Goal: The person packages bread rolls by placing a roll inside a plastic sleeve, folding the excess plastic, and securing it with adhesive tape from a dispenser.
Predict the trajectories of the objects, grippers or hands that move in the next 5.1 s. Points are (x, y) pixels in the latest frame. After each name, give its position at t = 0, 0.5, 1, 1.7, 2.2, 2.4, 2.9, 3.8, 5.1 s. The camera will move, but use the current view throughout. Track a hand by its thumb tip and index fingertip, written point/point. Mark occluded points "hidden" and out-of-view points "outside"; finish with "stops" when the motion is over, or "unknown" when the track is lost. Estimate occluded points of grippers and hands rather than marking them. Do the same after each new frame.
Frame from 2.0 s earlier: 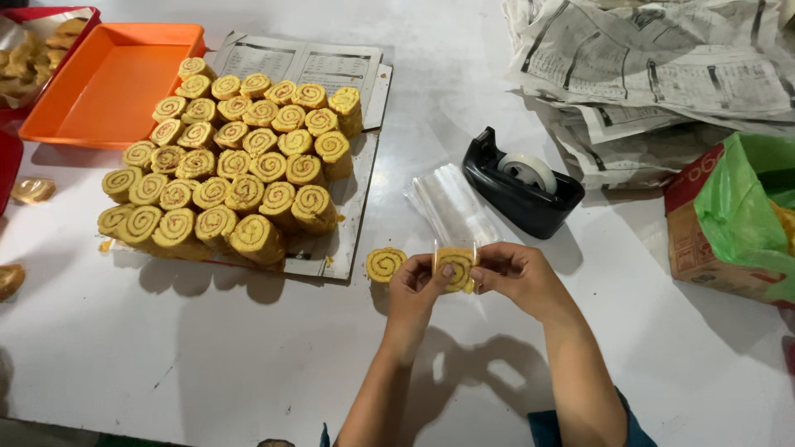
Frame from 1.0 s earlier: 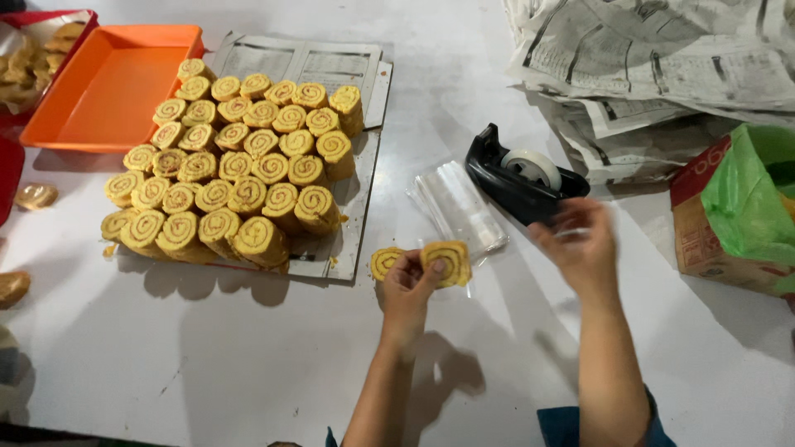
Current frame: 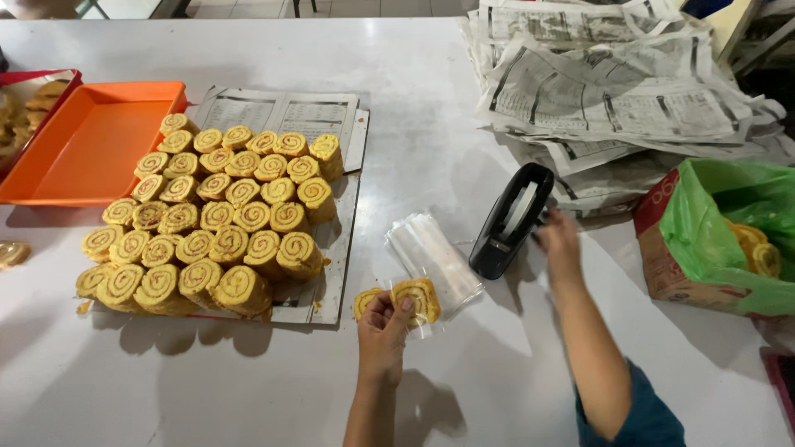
yellow swirl roll slice in clear plastic: (415, 302) (423, 302) (428, 304) (429, 305) (432, 308) (431, 309) (439, 309) (443, 314) (564, 315)
left hand: (406, 300)/(401, 297) (416, 300)/(410, 298) (423, 303)/(416, 298) (423, 303)/(417, 299) (430, 305)/(420, 301) (432, 307)/(419, 303) (444, 312)/(427, 305) (448, 317)/(431, 308) (303, 318)/(313, 313)
right hand: (544, 225)/(550, 209) (502, 266)/(539, 211) (531, 241)/(530, 249) (530, 257)/(533, 264) (540, 265)/(544, 268) (548, 267)/(549, 268) (479, 311)/(474, 291) (467, 321)/(473, 282) (573, 315)/(578, 308)

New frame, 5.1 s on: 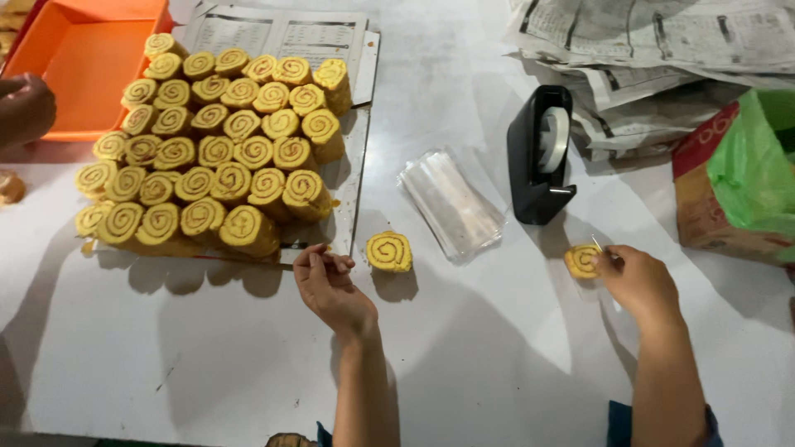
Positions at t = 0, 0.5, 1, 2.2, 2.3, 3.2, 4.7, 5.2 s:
yellow swirl roll slice: (388, 251) (388, 251) (388, 251) (388, 251) (388, 251) (380, 253) (417, 223) (416, 221)
clear plastic sleeve: hidden (458, 211) (473, 216) (464, 271) (448, 273) (311, 265) (390, 261) (405, 241)
left hand: (314, 258)/(323, 253) (336, 248)/(344, 244) (332, 247)/(348, 244) (398, 300)/(460, 231) (370, 316)/(459, 232) (311, 272)/(300, 215) (332, 250)/(405, 206) (405, 246)/(407, 215)
right hand: (594, 260)/(599, 254) (491, 241)/(480, 233) (500, 242)/(498, 238) (530, 238)/(512, 229) (510, 241)/(497, 230) (420, 257)/(365, 257) (402, 247)/(424, 200) (398, 239)/(430, 205)

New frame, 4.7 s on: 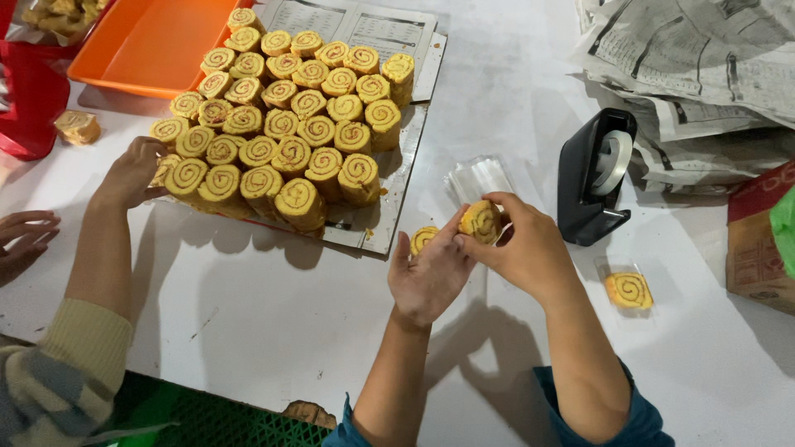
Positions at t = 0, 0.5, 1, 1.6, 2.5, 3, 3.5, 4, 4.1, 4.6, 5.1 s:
yellow swirl roll slice: (479, 221) (475, 220) (467, 228) (466, 243) (475, 243) (476, 242) (473, 239) (485, 235) stops
clear plastic sleeve: (445, 255) (458, 238) (467, 231) (465, 243) (474, 250) (475, 249) (474, 246) (483, 240) stops
left hand: (393, 233)/(467, 204) (458, 243)/(462, 214) (467, 237)/(467, 217) (461, 236)/(464, 231) (480, 247)/(476, 244) (488, 247)/(487, 237) (478, 240)/(481, 228) (469, 242)/(464, 231) (468, 242)/(462, 232) (469, 243)/(464, 233) (482, 251)/(468, 234)
right hand: (460, 242)/(486, 201) (458, 234)/(491, 206) (481, 228)/(484, 213) (495, 228)/(506, 205) (483, 250)/(493, 267) (478, 272)/(490, 258) (480, 249)/(485, 240) (489, 239)/(496, 235) (487, 239)/(495, 235) (481, 244)/(487, 237) (479, 241)/(486, 237)

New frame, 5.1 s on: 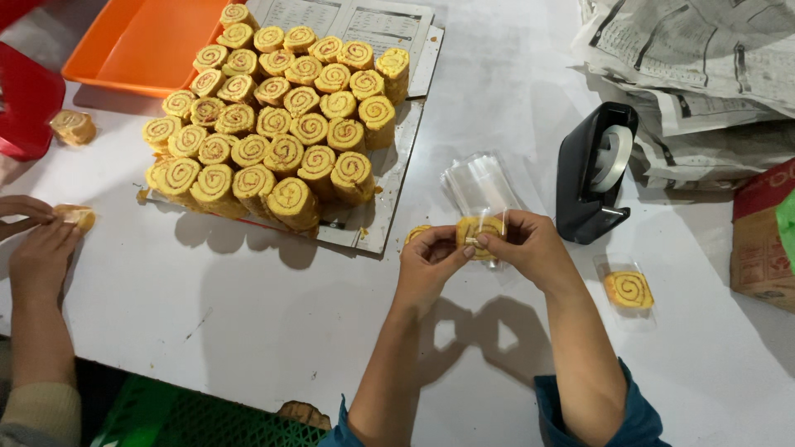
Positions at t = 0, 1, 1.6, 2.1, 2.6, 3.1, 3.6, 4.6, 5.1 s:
yellow swirl roll slice: (481, 237) (474, 244) (503, 258) (499, 257) (504, 262) (503, 255) (498, 252) (576, 300) (640, 280)
clear plastic sleeve: (481, 237) (474, 244) (503, 259) (499, 258) (504, 262) (503, 257) (497, 255) (576, 303) (640, 280)
left hand: (478, 249)/(464, 232) (466, 252)/(460, 241) (491, 265)/(483, 247) (486, 263)/(477, 248) (493, 268)/(484, 249) (494, 270)/(486, 247) (496, 267)/(490, 245) (511, 277)/(511, 275) (394, 230)/(407, 232)
right hand: (475, 239)/(483, 235) (648, 197)/(632, 211) (606, 202)/(614, 201) (602, 228)/(611, 236) (617, 241)/(625, 238) (513, 267)/(520, 219) (494, 259)/(529, 202) (573, 302)/(579, 291) (615, 263)/(630, 253)

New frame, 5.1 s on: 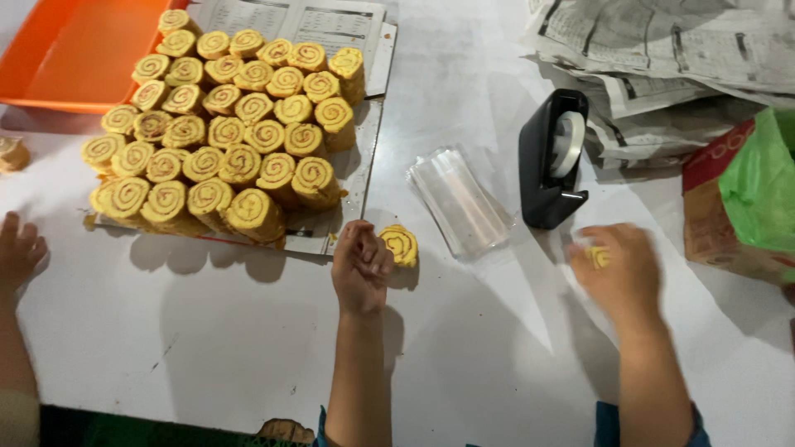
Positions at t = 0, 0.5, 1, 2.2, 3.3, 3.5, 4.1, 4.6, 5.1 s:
yellow swirl roll slice: (397, 245) (397, 245) hidden (390, 246) (407, 211) (404, 210) (406, 211) (395, 225) (393, 232)
clear plastic sleeve: hidden (476, 217) (503, 241) (317, 250) (383, 244) (374, 246) (397, 227) (397, 234) (395, 235)
left hand: (358, 231)/(371, 232) (335, 227)/(348, 221) (394, 243)/(405, 205) (293, 233)/(310, 197) (377, 240)/(395, 198) (323, 240)/(397, 195) (395, 230)/(398, 205) (397, 225)/(397, 216) (395, 223)/(400, 221)
right hand: (575, 243)/(588, 232) (504, 255)/(499, 249) (545, 245)/(534, 234) (418, 250)/(378, 244) (400, 237)/(421, 189) (396, 236)/(419, 187) (401, 225)/(426, 188) (403, 243)/(413, 208) (406, 239)/(406, 215)

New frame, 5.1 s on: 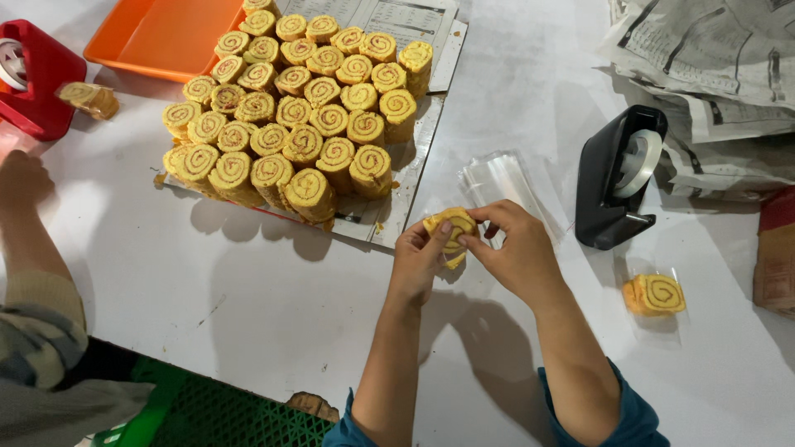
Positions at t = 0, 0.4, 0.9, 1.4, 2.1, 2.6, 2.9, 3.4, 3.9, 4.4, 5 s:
yellow swirl roll slice: (452, 230) (456, 235) (459, 238) (462, 243) (464, 243) (477, 240) (478, 239) (477, 239) (474, 249) (481, 246) (484, 245)
clear plastic sleeve: (452, 233) (459, 237) (462, 239) (465, 243) (467, 245) (479, 243) (478, 239) (477, 239) (476, 251) (481, 247) (484, 248)
left hand: (454, 221)/(457, 220) (461, 229)/(458, 226) (472, 236)/(466, 228) (477, 243)/(472, 235) (476, 238)/(472, 228) (473, 239)/(469, 226) (473, 236)/(463, 220) (478, 238)/(464, 220) (474, 249)/(459, 218) (483, 268)/(461, 222) (479, 254)/(470, 234)
right hand: (463, 239)/(467, 215) (505, 200)/(502, 207) (482, 237)/(487, 248) (476, 249)/(485, 255) (482, 251)/(487, 221) (483, 242)/(487, 233) (475, 245)/(482, 230) (474, 243)/(482, 229) (482, 246)/(491, 220) (483, 259)/(489, 220) (480, 252)/(490, 213)

